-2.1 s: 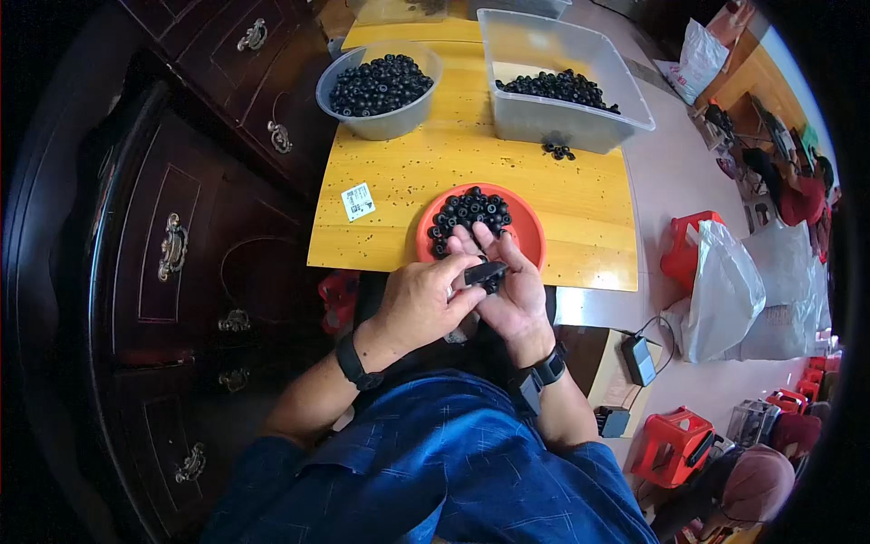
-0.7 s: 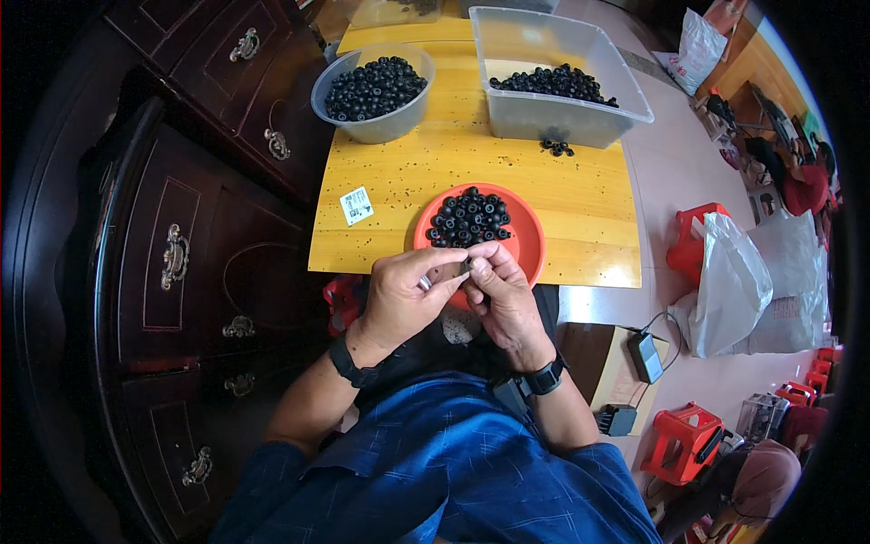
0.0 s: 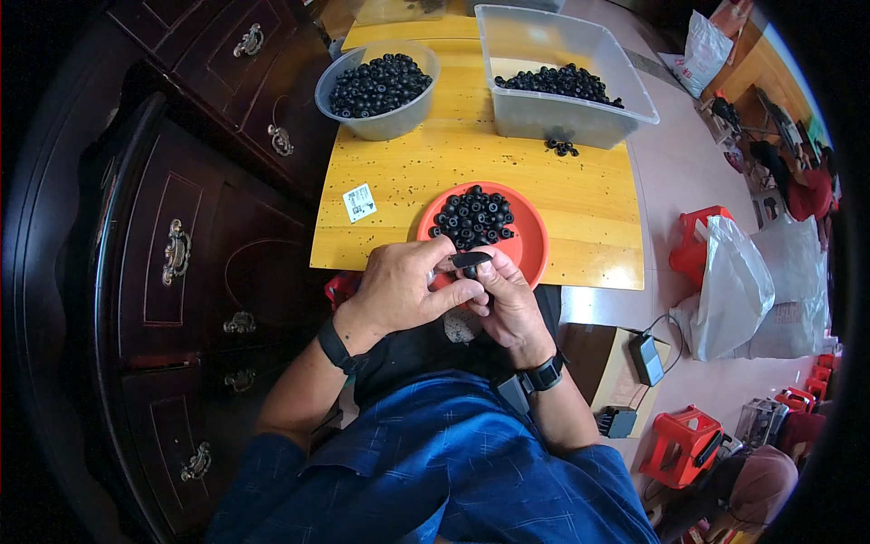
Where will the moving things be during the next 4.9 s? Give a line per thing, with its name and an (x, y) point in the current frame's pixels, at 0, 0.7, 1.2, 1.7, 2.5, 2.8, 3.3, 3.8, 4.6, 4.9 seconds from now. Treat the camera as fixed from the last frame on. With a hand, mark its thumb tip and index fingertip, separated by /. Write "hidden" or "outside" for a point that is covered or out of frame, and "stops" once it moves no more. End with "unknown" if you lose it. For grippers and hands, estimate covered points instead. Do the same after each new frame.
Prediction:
small knife with dark blade: (461, 261) (466, 262) (465, 261) (463, 257) (470, 264) (472, 262) (463, 267) (465, 293) (464, 259) (463, 262)
left hand: (475, 286)/(455, 264) (480, 287)/(448, 267) (479, 282)/(446, 267) (475, 270)/(465, 251) (471, 276)/(479, 249) (471, 278)/(475, 252) (472, 269)/(478, 245) (469, 270)/(471, 263) (479, 282)/(450, 266) (476, 281)/(444, 271)
right hand: (484, 258)/(468, 255) (485, 261)/(470, 259) (483, 259)/(469, 257) (488, 252)/(477, 249) (492, 244)/(461, 232) (491, 249)/(464, 235) (489, 251)/(473, 250) (487, 250)/(469, 249) (486, 254)/(475, 261) (484, 255)/(476, 261)

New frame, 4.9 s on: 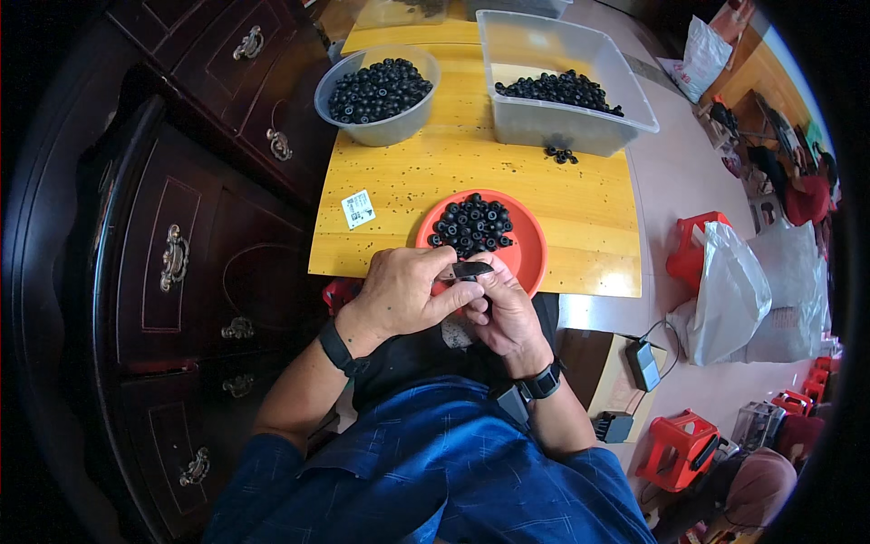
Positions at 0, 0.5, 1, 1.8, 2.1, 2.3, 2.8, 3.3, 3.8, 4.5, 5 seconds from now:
small knife with dark blade: (462, 271) (463, 267) (467, 273) (454, 239) (374, 106) (461, 238) (468, 262) (428, 266) (422, 252) (429, 253) (439, 261)
left hand: (475, 289)/(443, 279) (475, 287)/(444, 271) (480, 288)/(453, 277) (462, 256)/(456, 248) (382, 123)/(366, 100) (459, 257)/(458, 225) (473, 276)/(461, 259) (465, 278)/(456, 269) (461, 268)/(452, 267) (454, 264)/(446, 272) (465, 285)/(455, 272)
right hand: (483, 263)/(475, 270) (485, 265)/(478, 270) (489, 259)/(483, 267) (483, 252)/(473, 266) (498, 241)/(471, 240) (501, 246)/(469, 241) (483, 250)/(457, 246) (478, 258)/(464, 263) (479, 259)/(467, 261) (479, 267)/(459, 269) (488, 263)/(470, 271)

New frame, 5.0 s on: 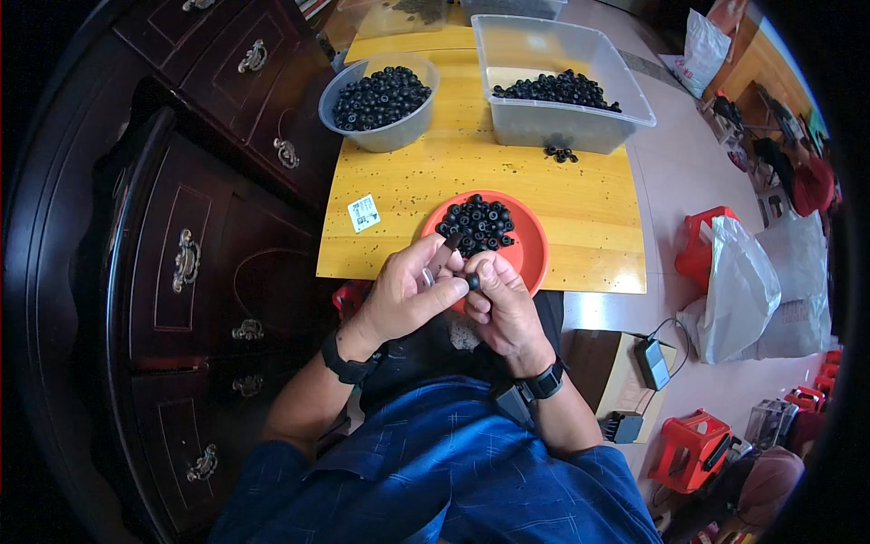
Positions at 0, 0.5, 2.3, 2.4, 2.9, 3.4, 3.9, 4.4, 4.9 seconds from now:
small knife with dark blade: (439, 260) (468, 271) (456, 273) (454, 268) (383, 108) (483, 292) (467, 279) (443, 269) (460, 266)
small black plastic wheel: hidden hidden hidden hidden (492, 298) (486, 289) (478, 278) (471, 268) (467, 277)
left hand: (465, 283)/(455, 270) (487, 303)/(454, 274) (468, 286)/(464, 263) (467, 286)/(466, 260) (400, 126)/(378, 95) (479, 305)/(482, 280) (463, 282)/(474, 256) (464, 281)/(447, 269) (474, 290)/(446, 270)
right hand: (488, 261)/(471, 269) (481, 263)/(470, 263) (484, 259)/(475, 265) (481, 259)/(476, 263) (507, 247)/(485, 250) (497, 244)/(467, 243) (480, 261)/(466, 259) (489, 253)/(471, 256) (482, 260)/(469, 262)

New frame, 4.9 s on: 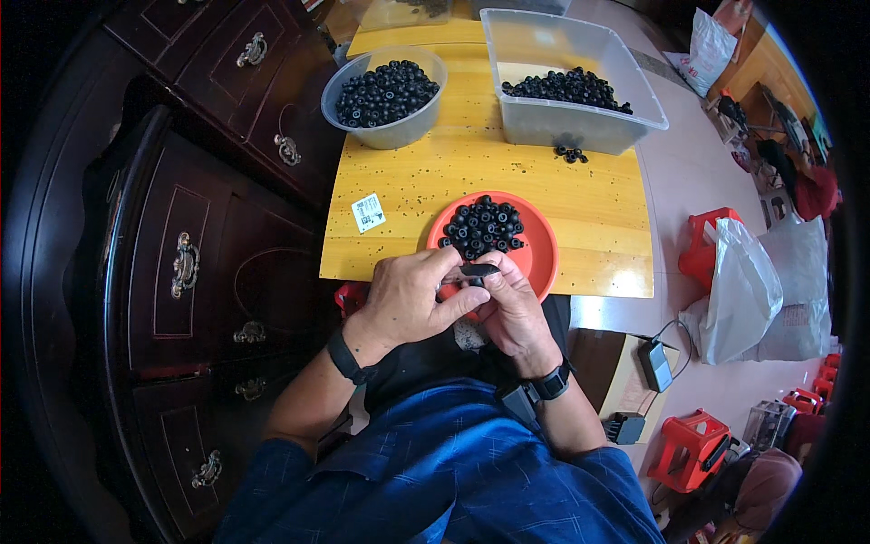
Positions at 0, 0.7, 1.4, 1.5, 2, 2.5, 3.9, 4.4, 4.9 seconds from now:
small knife with dark blade: (469, 271) (469, 291) (399, 179) (415, 233) (429, 247) (425, 252) (434, 268) (448, 269) (471, 274)
handful of small black plastic wheels: hidden hidden hidden hidden hidden (522, 279) hidden (496, 308) hidden
left hand: (483, 296)/(455, 275) (473, 297)/(466, 279) (411, 202)/(396, 178) (426, 247)/(412, 224) (434, 263)/(425, 244) (432, 267)/(422, 246) (465, 290)/(461, 289) (469, 292)/(462, 280) (486, 297)/(459, 277)
right hand: (491, 265)/(479, 267) (490, 273)/(482, 281) (455, 309)/(459, 273) (452, 312)/(458, 271) (450, 314)/(461, 291) (533, 243)/(507, 252) (481, 284)/(475, 281) (500, 274)/(489, 281) (494, 273)/(486, 276)

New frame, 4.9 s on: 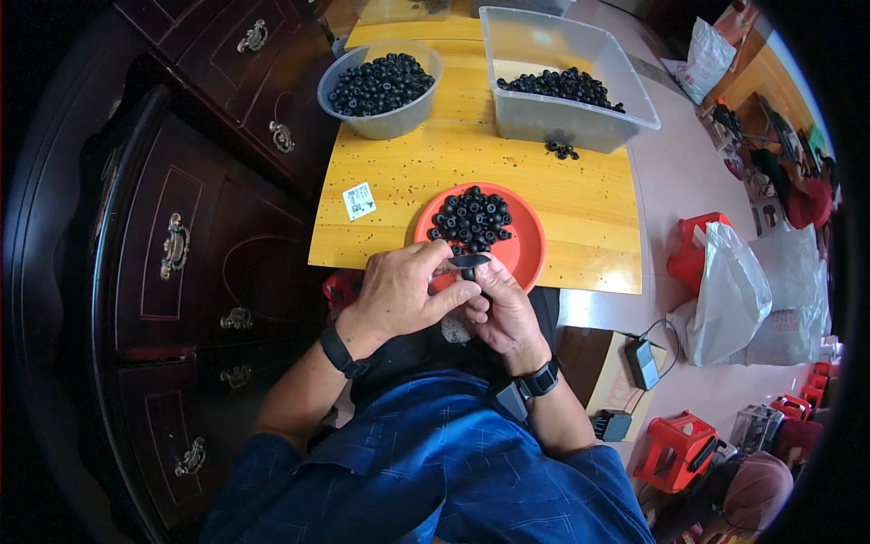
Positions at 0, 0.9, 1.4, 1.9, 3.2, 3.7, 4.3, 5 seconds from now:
small knife with dark blade: (459, 262) (456, 260) (430, 168) (469, 266) (462, 246) (468, 252) (470, 267) (417, 139)
left hand: (474, 285)/(447, 266) (472, 278)/(452, 266) (437, 193)/(426, 192) (468, 280)/(478, 250) (477, 272)/(452, 250) (486, 276)/(457, 255) (481, 280)/(448, 275) (429, 169)/(411, 159)
right hand: (482, 262)/(474, 266) (484, 259)/(478, 261) (486, 264)/(471, 257) (478, 260)/(461, 242) (495, 249)/(481, 249) (491, 254)/(473, 251) (487, 259)/(479, 263) (495, 254)/(469, 249)

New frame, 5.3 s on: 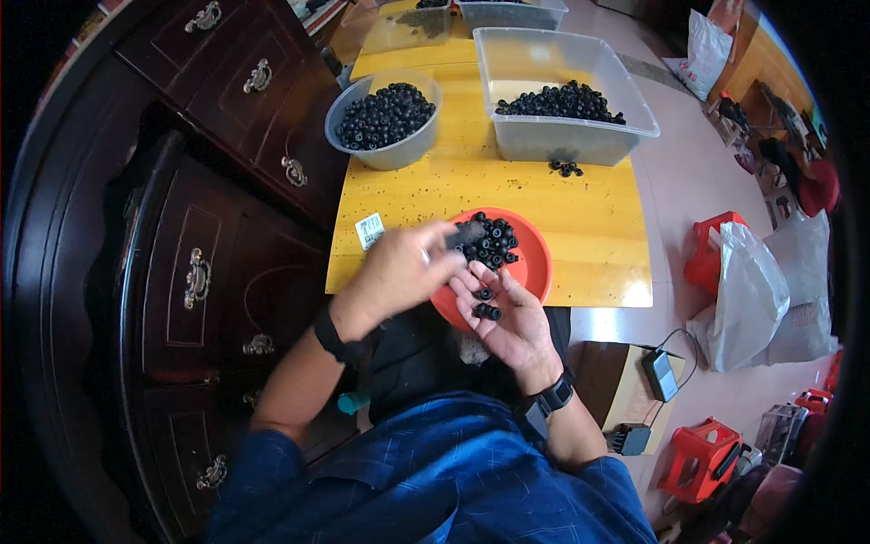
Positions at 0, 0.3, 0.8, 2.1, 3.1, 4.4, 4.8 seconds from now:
small knife with dark blade: (458, 238) (486, 298) (469, 273) (453, 285) (473, 283) (414, 171) (488, 311)
left hand: (455, 257)/(452, 229) (477, 307)/(477, 291) (470, 289)/(460, 278) (472, 293)/(464, 278) (488, 303)/(461, 288) (430, 194)/(417, 166) (483, 323)/(483, 303)
right hand: (506, 269)/(474, 266) (493, 273)/(464, 267) (484, 281)/(476, 281) (495, 281)/(486, 274) (491, 285)/(486, 285) (501, 276)/(482, 265) (496, 276)/(473, 259)

